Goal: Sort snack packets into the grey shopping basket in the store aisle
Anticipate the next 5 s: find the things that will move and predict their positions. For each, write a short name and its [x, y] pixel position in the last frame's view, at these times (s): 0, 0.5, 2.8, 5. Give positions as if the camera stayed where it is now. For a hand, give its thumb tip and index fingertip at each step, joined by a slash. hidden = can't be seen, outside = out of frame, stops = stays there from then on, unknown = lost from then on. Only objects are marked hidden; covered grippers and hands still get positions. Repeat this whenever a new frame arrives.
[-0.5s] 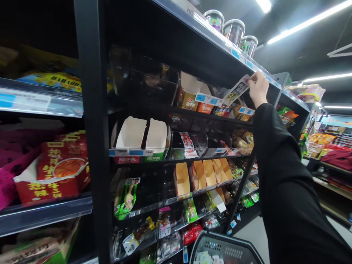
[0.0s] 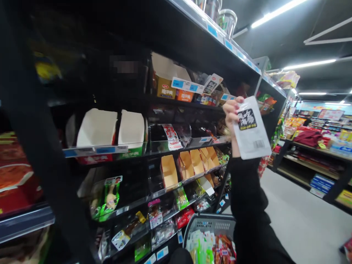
white kelp snack packet: [250, 128] [222, 213] hidden hidden
stack of white kelp snack packets: [212, 84] hidden [200, 79] [238, 69]
right hand: [256, 101]/[242, 101] [227, 200]/[227, 202] [199, 89]/[203, 79] [243, 75]/[252, 63]

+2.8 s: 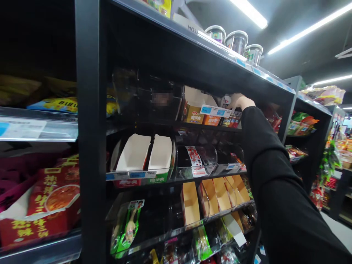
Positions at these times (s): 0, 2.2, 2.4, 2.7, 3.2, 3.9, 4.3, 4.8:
stack of white kelp snack packets: [227, 101] [279, 90] [279, 183] hidden hidden hidden outside outside
right hand: [226, 111]/[230, 102] [289, 96]/[299, 82] [336, 219]/[298, 161] unknown

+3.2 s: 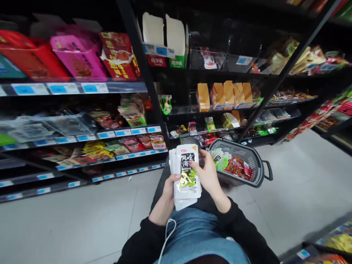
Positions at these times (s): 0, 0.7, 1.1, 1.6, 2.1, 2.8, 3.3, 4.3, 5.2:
stack of white kelp snack packets: [185, 175] [191, 164] [200, 140] [199, 142] [198, 144] [195, 140] [194, 141] stops
white kelp snack packet: hidden hidden [204, 137] [203, 140] [202, 143] [246, 145] [221, 154] hidden hidden
white kelp snack packet: hidden hidden hidden hidden hidden hidden hidden [207, 137] [227, 154]
left hand: [182, 178]/[191, 166] [188, 164]/[194, 156] [197, 138]/[199, 135] [197, 139]/[198, 137] [196, 141]/[197, 139] [192, 138]/[196, 134] [191, 138]/[196, 135] [196, 140]/[197, 139] [192, 138]/[195, 138]
right hand: [189, 164]/[197, 151] [198, 156]/[197, 148] [207, 133]/[208, 129] [204, 139]/[205, 132] [205, 140]/[204, 136] [243, 142]/[241, 140] [226, 154]/[226, 154] [208, 136]/[212, 136] [231, 153]/[230, 156]

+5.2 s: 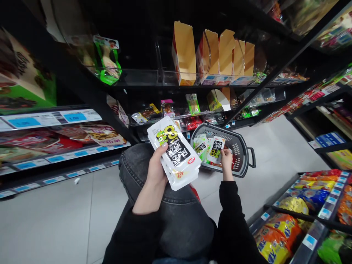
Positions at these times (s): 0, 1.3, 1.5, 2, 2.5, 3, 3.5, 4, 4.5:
white kelp snack packet: hidden [197, 140] [220, 139] [226, 140] hidden hidden hidden hidden hidden
white kelp snack packet: hidden hidden hidden hidden hidden hidden [217, 137] [226, 139] [203, 151]
left hand: [168, 144]/[172, 140] [177, 149]/[174, 141] [176, 148]/[174, 142] [175, 147]/[174, 142] [175, 147]/[174, 141] [178, 147]/[175, 141] [176, 148]/[174, 142] [178, 146]/[176, 139] [178, 146]/[176, 139]
right hand: [221, 149]/[220, 151] [200, 140]/[202, 137] [215, 140]/[214, 140] [227, 144]/[226, 144] unknown

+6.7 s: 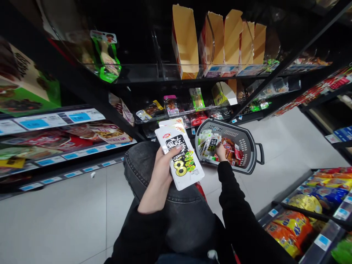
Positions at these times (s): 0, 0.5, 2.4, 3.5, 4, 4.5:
white kelp snack packet: hidden hidden hidden [247, 145] [218, 142] [204, 148]

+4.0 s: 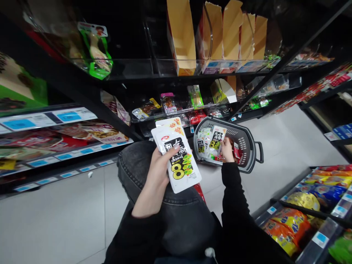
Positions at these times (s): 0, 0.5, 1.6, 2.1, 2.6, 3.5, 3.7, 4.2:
white kelp snack packet: [216, 142] [202, 148] hidden hidden hidden hidden hidden hidden
white kelp snack packet: hidden hidden [242, 144] [214, 141] hidden hidden hidden hidden
white kelp snack packet: hidden hidden hidden hidden hidden [215, 142] [237, 146] [218, 139]
right hand: [219, 142]/[218, 142] [204, 138]/[204, 140] [230, 142]/[227, 143] [221, 138]/[220, 136] unknown

